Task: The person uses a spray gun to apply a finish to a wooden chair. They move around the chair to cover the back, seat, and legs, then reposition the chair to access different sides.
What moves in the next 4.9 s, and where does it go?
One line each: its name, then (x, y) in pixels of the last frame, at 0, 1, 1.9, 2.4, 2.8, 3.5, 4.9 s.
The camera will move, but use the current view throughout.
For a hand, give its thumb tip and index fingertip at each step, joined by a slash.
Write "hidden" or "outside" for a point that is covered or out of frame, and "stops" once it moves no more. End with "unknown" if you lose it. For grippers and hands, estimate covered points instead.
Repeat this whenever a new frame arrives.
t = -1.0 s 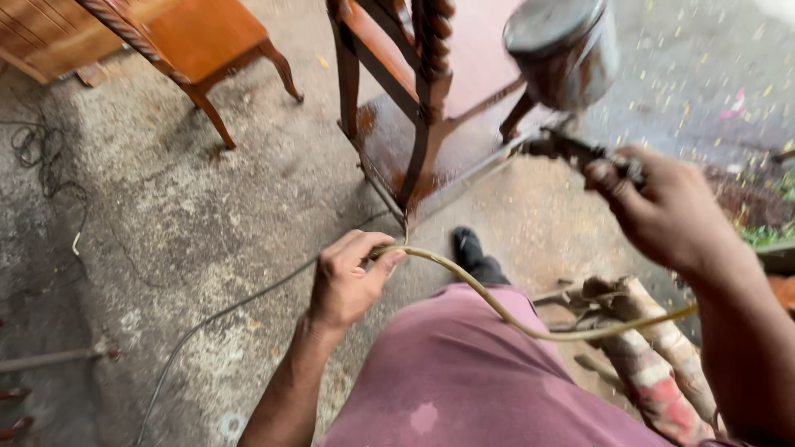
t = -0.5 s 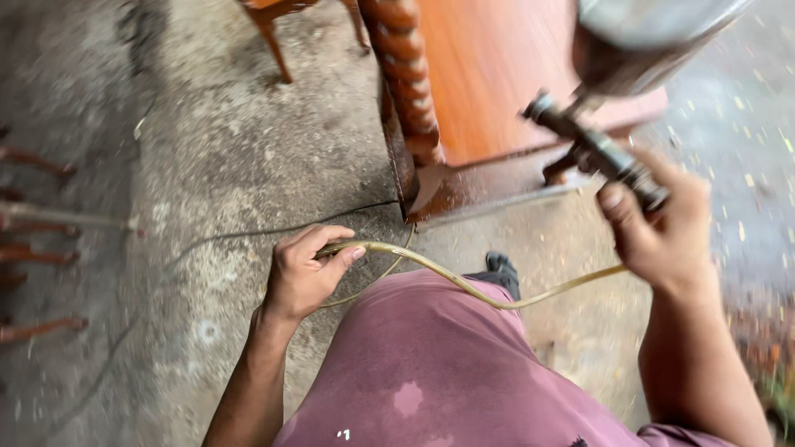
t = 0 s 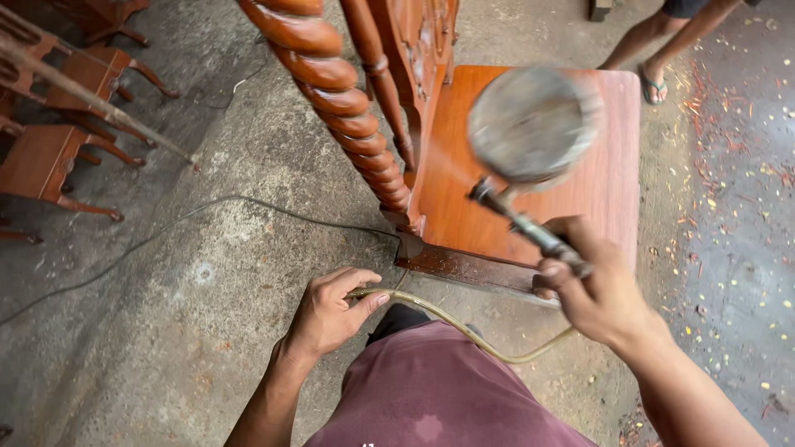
metal spray gun with paint cup: (519, 186) (579, 144) (469, 259) (581, 254) (474, 268) (554, 303) (626, 249)
long yellowish air hose: (429, 307) (499, 373) (573, 399) (568, 404) (574, 405) (618, 430) (637, 444)
left hand: (383, 297)/(376, 278) (464, 398)/(450, 389) (574, 426)/(561, 406) (563, 424)/(548, 405) (575, 417)/(565, 408) (586, 369)/(598, 348) (611, 395)/(605, 378)
right hand: (540, 257)/(547, 236) (589, 194)/(581, 200) (493, 287)/(497, 270) (577, 301)/(568, 274) (493, 295)/(499, 274) (580, 357)/(576, 350) (620, 303)/(617, 290)

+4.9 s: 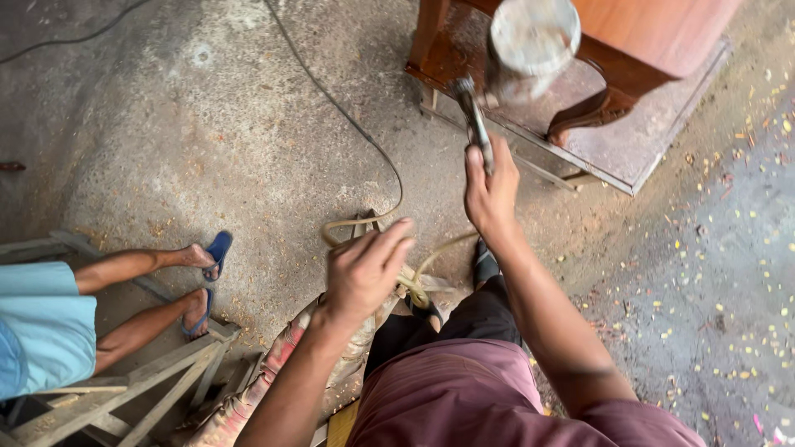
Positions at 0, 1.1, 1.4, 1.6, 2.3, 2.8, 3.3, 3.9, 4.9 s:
metal spray gun with paint cup: (503, 84) (523, 75) (506, 52) (551, 83) (410, 210) (223, 247) (91, 292) outside outside
long yellowish air hose: (416, 286) (409, 301) (411, 289) (417, 286) (412, 354) (348, 350) (274, 321) (106, 199) outside
left hand: (414, 239)/(409, 219) (393, 305)/(398, 286) (393, 295)/(397, 276) (398, 291)/(403, 273) (404, 296)/(404, 279) (324, 298)/(315, 293) (229, 295)/(228, 288) (40, 183)/(37, 180) outside
right hand: (474, 152)/(483, 140) (481, 122)/(487, 129) (471, 105)/(481, 111) (501, 132)/(522, 135) (434, 276)/(424, 253) (278, 293)/(269, 293) (111, 302)/(132, 307) outside outside

